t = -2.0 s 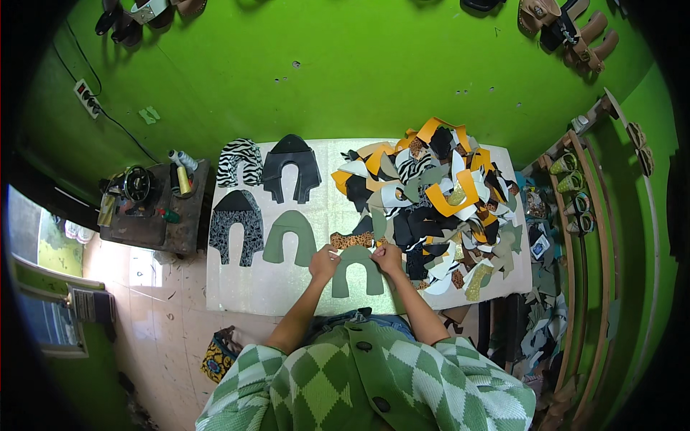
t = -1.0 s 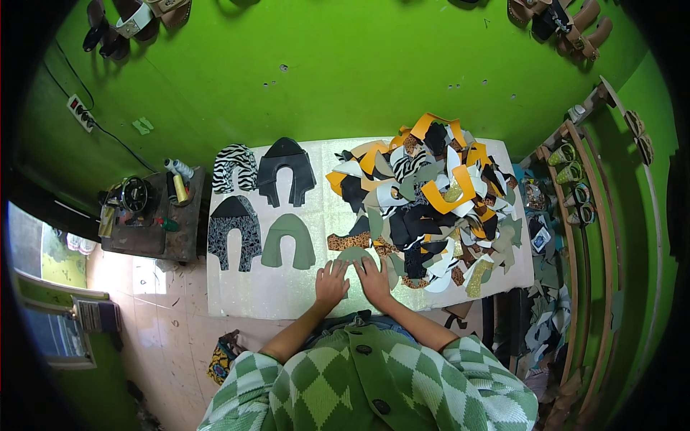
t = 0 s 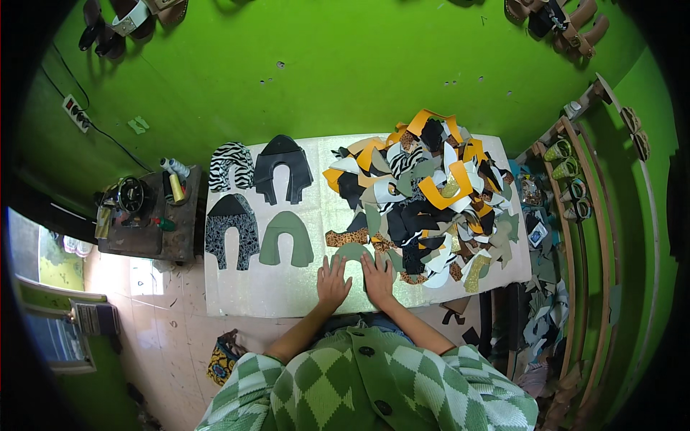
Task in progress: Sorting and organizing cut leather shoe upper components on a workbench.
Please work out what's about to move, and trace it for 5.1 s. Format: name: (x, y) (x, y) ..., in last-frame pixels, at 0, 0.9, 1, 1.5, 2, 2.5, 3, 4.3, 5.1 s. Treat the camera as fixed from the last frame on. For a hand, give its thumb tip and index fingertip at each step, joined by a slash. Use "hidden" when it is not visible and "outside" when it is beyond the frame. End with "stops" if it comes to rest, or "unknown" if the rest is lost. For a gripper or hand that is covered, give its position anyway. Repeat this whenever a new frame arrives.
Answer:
green U-shaped leather upper with toe cap: (353, 252) (353, 252) (353, 252) (352, 251) (348, 251) (294, 233) (292, 224) (285, 223) (285, 223)
left hand: (350, 280)/(343, 258) (347, 277)/(341, 258) (345, 277)/(339, 258) (338, 264)/(330, 252) (335, 255)/(332, 254) (280, 233)/(280, 232) (276, 226)/(275, 223) (325, 254)/(325, 245) (379, 254)/(380, 241)
right hand: (369, 273)/(365, 256) (373, 271)/(366, 256) (375, 270)/(366, 257) (375, 254)/(377, 246) (360, 257)/(367, 252) (312, 239)/(313, 239) (306, 229)/(310, 227) (386, 258)/(394, 250) (391, 238)/(384, 233)

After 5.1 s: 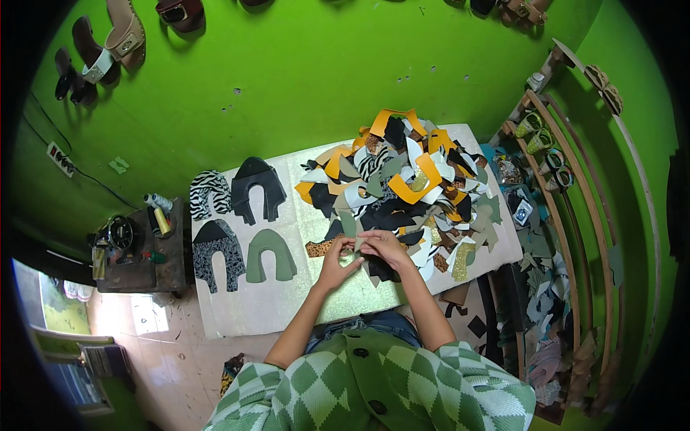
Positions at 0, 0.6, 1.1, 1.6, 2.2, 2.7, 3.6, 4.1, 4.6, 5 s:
green U-shaped leather upper: (358, 245) (330, 258) (334, 265) stops
small green leather toe cap: (348, 222) (348, 222) (346, 220) (339, 228) (332, 259) stops
left hand: (356, 257)/(355, 244) (313, 255)/(315, 251) (315, 280)/(309, 270) (323, 283)/(316, 272) (321, 266)/(319, 263) (318, 269)/(314, 268) (317, 268)/(314, 267) (322, 273)/(322, 268) (332, 286)/(330, 268) (333, 286)/(328, 268)
right hand: (366, 240)/(359, 236) (341, 264)/(342, 260) (354, 241)/(352, 229) (350, 234)/(352, 226) (341, 268)/(344, 265) (344, 263)/(347, 256) (347, 262)/(351, 256) (346, 262)/(343, 260) (349, 280)/(339, 266) (357, 275)/(344, 261)

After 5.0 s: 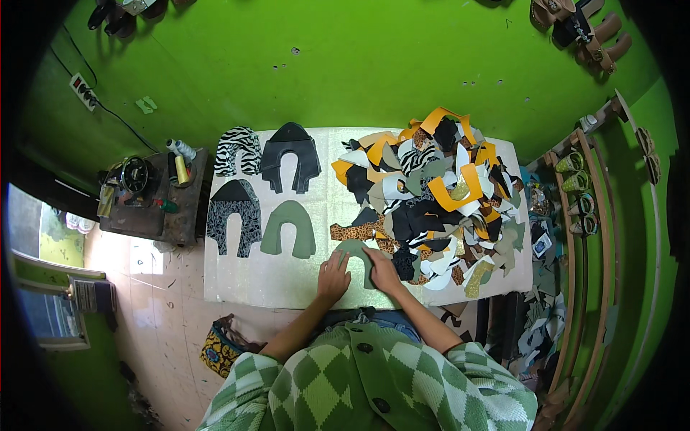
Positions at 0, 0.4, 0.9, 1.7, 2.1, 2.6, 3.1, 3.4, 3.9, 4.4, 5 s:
green U-shaped leather upper: (354, 253) (354, 254) (354, 254) (352, 254) (352, 254) (353, 254) (353, 254) (353, 254) (347, 254) (289, 233) (293, 220)
small green leather toe cap: (351, 246) (352, 246) (351, 245) (351, 247) (351, 247) (350, 247) (351, 246) (351, 246) (347, 247) (290, 225) (293, 210)
left hand: (348, 274)/(347, 254) (347, 272)/(346, 256) (346, 273)/(347, 256) (336, 254)/(330, 252) (335, 253)/(333, 252) (335, 253)/(331, 252) (335, 253)/(333, 253) (336, 254)/(332, 253) (330, 253)/(326, 249) (276, 231)/(272, 224) (280, 218)/(276, 213)
right hand: (374, 268)/(365, 251) (377, 262)/(371, 250) (372, 261)/(370, 250) (364, 255)/(369, 250) (366, 248)/(368, 248) (366, 249)/(370, 248) (370, 247)/(371, 248) (369, 250)/(371, 247) (364, 251)/(367, 246) (309, 237)/(311, 232) (311, 221)/(314, 217)

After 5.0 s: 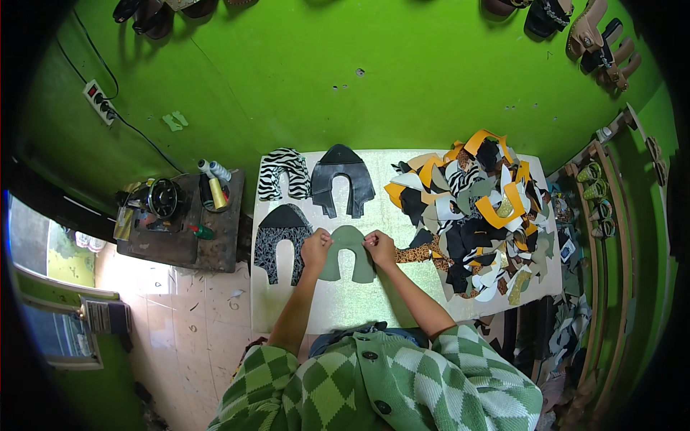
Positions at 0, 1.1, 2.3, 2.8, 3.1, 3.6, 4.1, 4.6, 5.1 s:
green U-shaped leather upper: hidden (544, 242) (544, 242) (544, 242) (544, 242) (544, 243) (516, 250) (513, 243) (461, 264)
beige leather piece: hidden hidden (505, 260) (492, 251) (483, 252) hidden hidden hidden hidden
left hand: (332, 242)/(327, 238) (369, 268)/(372, 259) (422, 272)/(424, 258) (421, 272)/(424, 260) (432, 271)/(434, 258) (446, 267)/(448, 253) (491, 273)/(491, 254) (486, 251)/(487, 249) (443, 267)/(443, 263)
right hand: (364, 243)/(367, 240) (440, 276)/(449, 266) (487, 275)/(498, 265) (472, 270)/(480, 261) (482, 261)/(487, 246) (525, 253)/(537, 252) (481, 259)/(484, 245) (510, 259)/(520, 239) (469, 264)/(468, 260)

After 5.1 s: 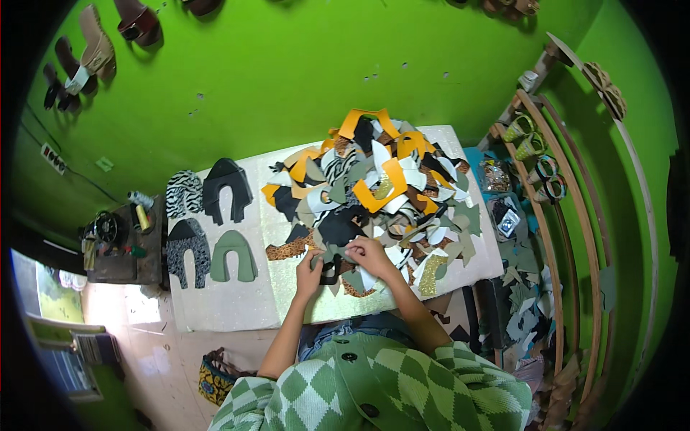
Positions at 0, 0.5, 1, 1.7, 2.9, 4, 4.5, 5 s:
green U-shaped leather upper: (331, 255) (298, 285) (301, 286) (298, 273) (299, 270) stops
small green leather toe cap: (354, 280) (354, 280) (354, 280) (354, 280) (355, 261) (282, 263) stops
black leather piece: (341, 226) (341, 226) (322, 265) (333, 220) stops
left hand: (321, 260)/(323, 256) (285, 294)/(281, 291) (290, 288)/(289, 282) (292, 285)/(293, 274) (291, 283)/(293, 269) (284, 272)/(281, 267) stops
right hand: (348, 254)/(348, 251) (313, 283)/(308, 275) (327, 266)/(329, 257) (371, 273)/(377, 263) (368, 265)/(375, 259) (303, 262)/(306, 261) (305, 262)/(310, 261) (309, 263)/(315, 262)

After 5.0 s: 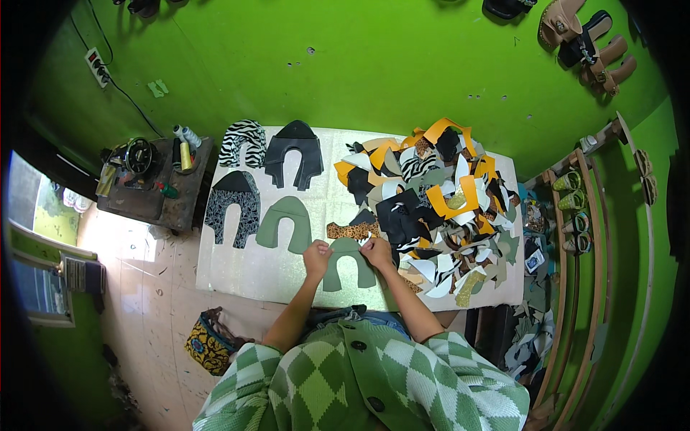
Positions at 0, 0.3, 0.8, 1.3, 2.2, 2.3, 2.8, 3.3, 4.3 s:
left hand: (332, 250)/(327, 247) (331, 250)/(326, 247) (331, 251)/(327, 247) (331, 253)/(329, 248) (346, 274)/(340, 253) (347, 275)/(340, 254) (347, 272)/(338, 252) (346, 273)/(337, 252) (328, 274)/(320, 255)
right hand: (360, 249)/(365, 250) (360, 250)/(365, 249) (361, 250)/(365, 250) (362, 251)/(362, 247) (353, 269)/(348, 252) (352, 270)/(347, 252) (358, 267)/(353, 251) (368, 265)/(362, 251) (378, 269)/(375, 252)

